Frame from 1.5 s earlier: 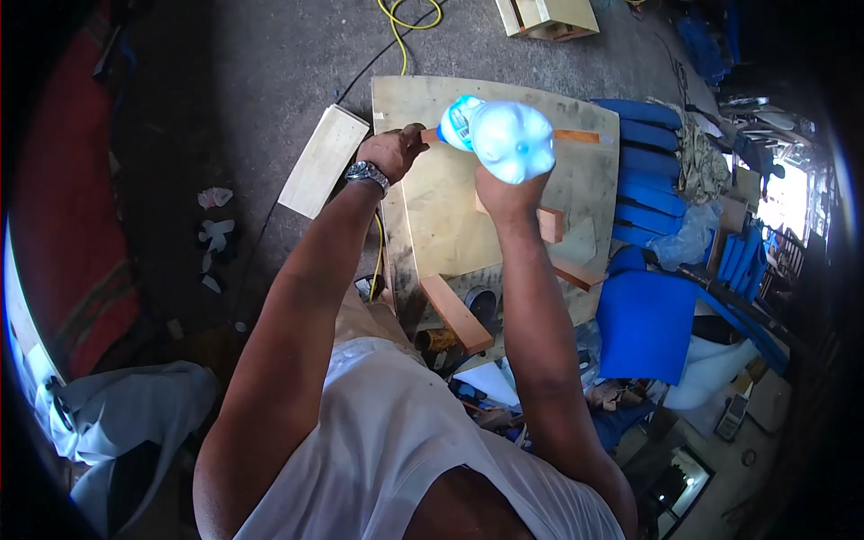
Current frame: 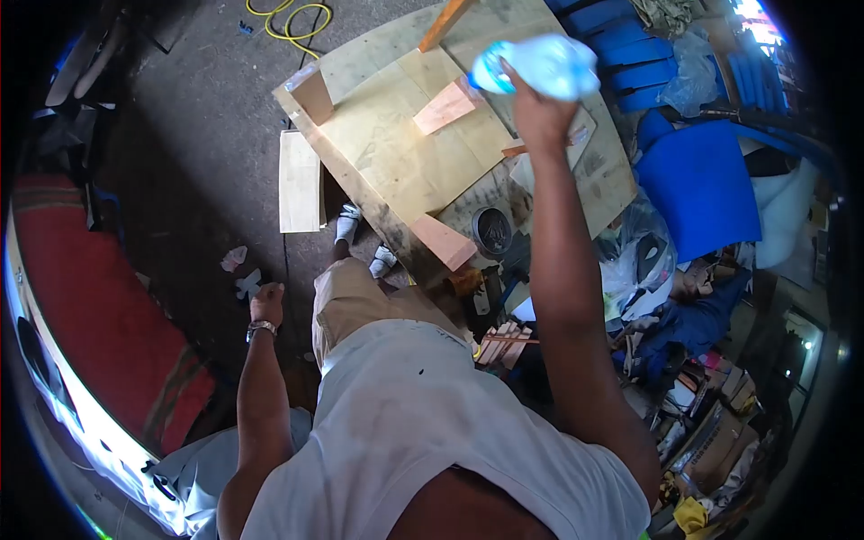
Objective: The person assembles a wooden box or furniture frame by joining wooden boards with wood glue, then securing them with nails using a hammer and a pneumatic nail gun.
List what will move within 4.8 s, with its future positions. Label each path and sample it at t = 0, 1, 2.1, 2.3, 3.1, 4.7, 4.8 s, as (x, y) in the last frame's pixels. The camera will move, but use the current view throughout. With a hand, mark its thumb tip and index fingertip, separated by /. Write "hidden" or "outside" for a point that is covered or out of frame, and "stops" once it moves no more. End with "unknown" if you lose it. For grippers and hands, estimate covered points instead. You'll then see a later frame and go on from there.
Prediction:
plastic glue bottle with blue cap: (537, 67) (528, 82) (514, 275) (518, 269) (644, 181) (504, 308) (546, 284)
left hand: (281, 288)/(277, 288) (290, 345)/(287, 345) (242, 313)/(240, 311) (239, 300)/(238, 299) (268, 305)/(263, 301) (257, 284)/(252, 280) (249, 287)/(244, 284)
right hand: (503, 70)/(517, 63) (521, 99)/(540, 86) (498, 266)/(501, 263) (496, 266)/(500, 261) (620, 170)/(640, 171) (494, 297)/(508, 285) (528, 279)/(530, 276)

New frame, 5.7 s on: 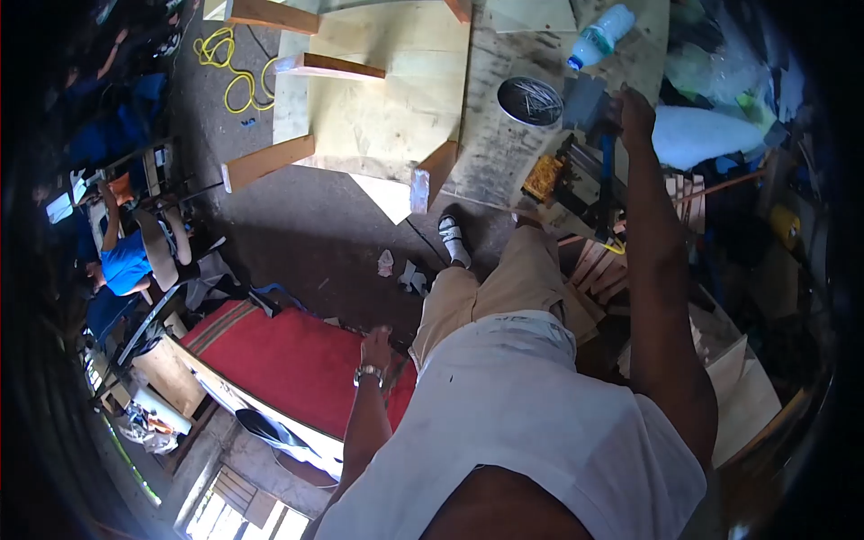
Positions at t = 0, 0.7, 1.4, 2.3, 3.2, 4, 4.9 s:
square plywood panel: (722, 391) (722, 391) (695, 434) (348, 122) (311, 80) (311, 80) (308, 115)
plywood base with upright wooden posts: (382, 92) (382, 92) (382, 92) (382, 92) (382, 92) (382, 92) (442, 100)
left hand: (384, 329)/(388, 329) (413, 311)/(407, 304) (551, 361)/(545, 348) (193, 142)/(227, 146) (209, 191)/(215, 193) (366, 329)/(378, 334) (357, 198)/(392, 180)
right hand: (623, 90)/(620, 90) (526, 374)/(519, 375) (662, 436)/(667, 431) (526, 319)/(528, 265) (527, 262)/(535, 254) (576, 210)/(576, 205) (422, 214)/(432, 168)

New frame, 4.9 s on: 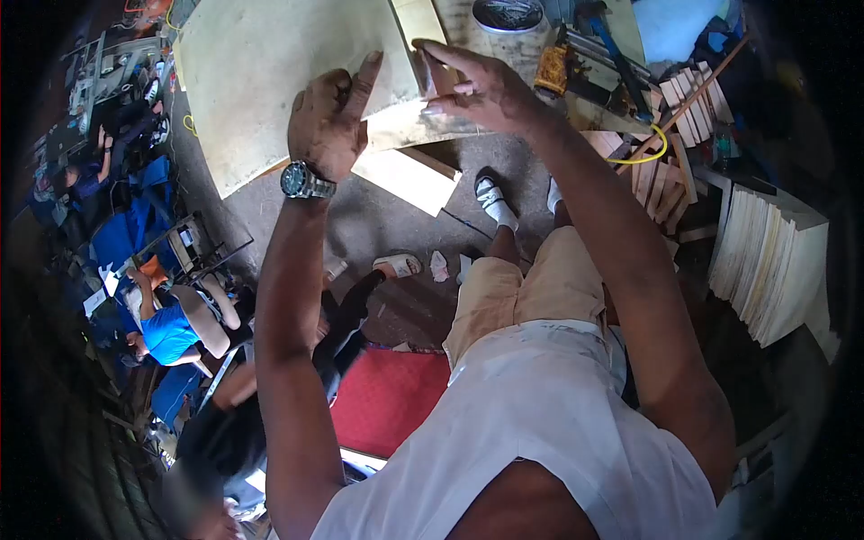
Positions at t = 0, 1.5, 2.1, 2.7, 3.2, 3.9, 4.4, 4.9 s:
square plywood panel: (286, 74) (287, 71) (284, 70) (289, 55) (291, 53) (297, 45) (293, 23) (291, 27)
plywood base with upright wooden posts: (425, 47) (437, 70) (436, 69) (433, 76) (433, 79) (430, 82) (290, 179) (290, 179)
blue-handled hammer: (614, 57) (614, 57) (614, 57) (614, 57) (614, 57) (614, 57) (614, 57) (615, 35)
left hand: (354, 117)/(378, 57) (356, 119)/(394, 74) (365, 112)/(400, 66) (430, 108)/(402, 49) (432, 109)/(407, 50) (434, 101)/(406, 48) (435, 96)/(401, 44) (430, 99)/(381, 50)
right hand: (433, 104)/(422, 45) (382, 12)/(397, 25) (387, 5)/(398, 20) (388, 4)/(398, 21) (390, 2)/(398, 19) outside/(399, 18) (557, 39)/(568, 27) (633, 57)/(636, 50)

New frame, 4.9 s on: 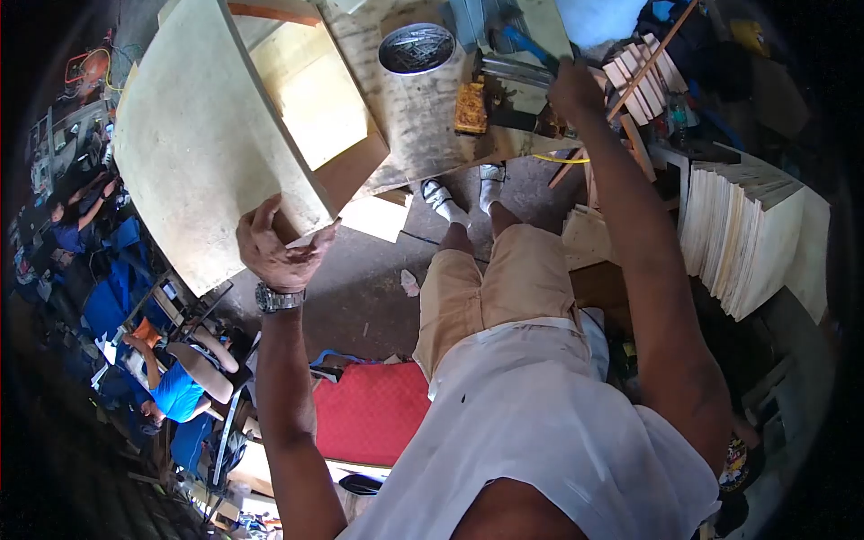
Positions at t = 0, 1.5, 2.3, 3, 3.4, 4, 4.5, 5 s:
square plywood panel: (203, 148) (196, 258) (199, 268) (191, 259) (170, 151) (190, 79) (223, 42) (225, 33)
plywood base with upright wooden posts: (313, 97) (313, 97) (313, 97) (313, 97) (313, 97) (313, 97) (304, 41) (310, 18)
yellow pneumatic nail gun: (497, 108) (321, 265) (286, 282) (406, 265) (496, 121) (461, 109) (438, 117) (438, 117)
blue-handled hammer: (536, 51) hidden hidden outside stops
left hand: (336, 219)/(277, 196) (274, 260)/(237, 225) (213, 259)/(213, 224) (212, 247)/(217, 221) (190, 200)/(198, 185) outside outside outside
right hand: (558, 75)/(561, 64) (321, 305)/(372, 287) (286, 318)/(353, 311) (402, 310)/(440, 272) (510, 157)/(494, 120) (470, 126)/(450, 96) (244, 14)/outside (266, 3)/outside

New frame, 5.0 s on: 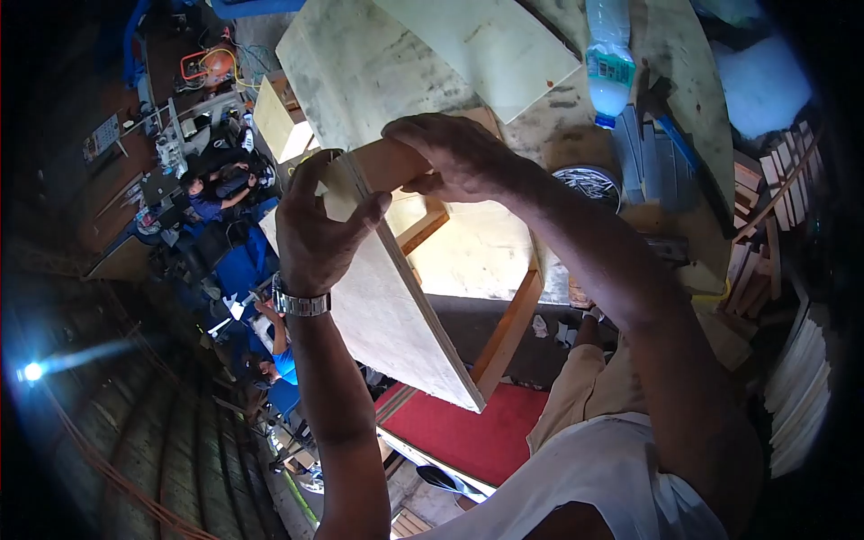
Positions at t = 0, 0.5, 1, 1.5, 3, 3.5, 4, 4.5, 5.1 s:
square plywood panel: (378, 297) (382, 299) (379, 305) (385, 307) (396, 267) stops
plywood base with upright wooden posts: (466, 243) (467, 244) (469, 236) (435, 200) (371, 263) hidden hidden hidden hidden
yellow pneumatic nail gun: (661, 256) (661, 256) (661, 256) (661, 256) (598, 276) (554, 310) (265, 223) (250, 219) (263, 248)
left hand: (387, 197)/(337, 156) (381, 197)/(342, 154) (378, 195)/(341, 150) (324, 159)/(335, 149) (299, 184)/(280, 158) (285, 184)/(258, 165) (244, 202)/(239, 178) (238, 208)/(236, 182) (234, 215)/(236, 187)
right hand: (409, 184)/(391, 136) (413, 181)/(391, 133) (413, 176)/(394, 128) (418, 175)/(385, 125) (632, 306)/(634, 276) (585, 356)/(608, 306) (254, 286)/(309, 274) (245, 286)/(283, 275) (258, 317)/(306, 289)

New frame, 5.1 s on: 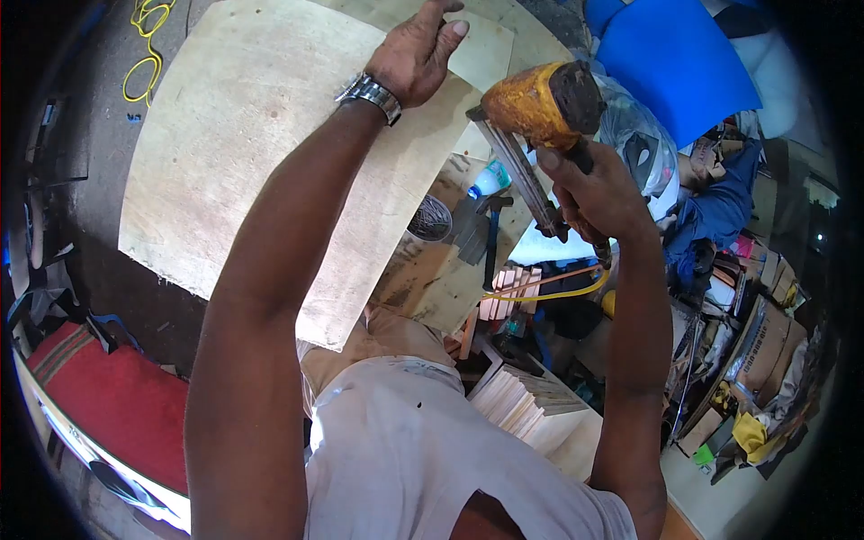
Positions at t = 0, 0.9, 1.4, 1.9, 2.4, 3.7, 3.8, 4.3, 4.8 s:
square plywood panel: (281, 162) (289, 153) (289, 153) (274, 151) (210, 163) (356, 198) (356, 198) (394, 174) (397, 154)
plywood base with upright wooden posts: hidden hidden hidden hidden (353, 185) (395, 288) (395, 288) (421, 265) (425, 244)
yellow pneumatic nail gun: (536, 124) (450, 297) (431, 274) (431, 288) (431, 288) (440, 278) (443, 282) (469, 293) (469, 293)
left hand: (462, 22)/(452, 3) (375, 22)/(342, 7) (152, 47)/(163, 58) outside (108, 111)/(118, 111) (407, 330)/(396, 321) (430, 309)/(414, 282) (382, 209)/(442, 189) (364, 214)/(426, 189)
right hand: (538, 155)/(548, 177) (441, 326)/(452, 307) (385, 320)/(391, 304) (298, 323)/(307, 305) (333, 215)/(347, 202) (421, 302)/(442, 286) (424, 302)/(443, 281) (421, 219)/(489, 182) (424, 223)/(478, 189)

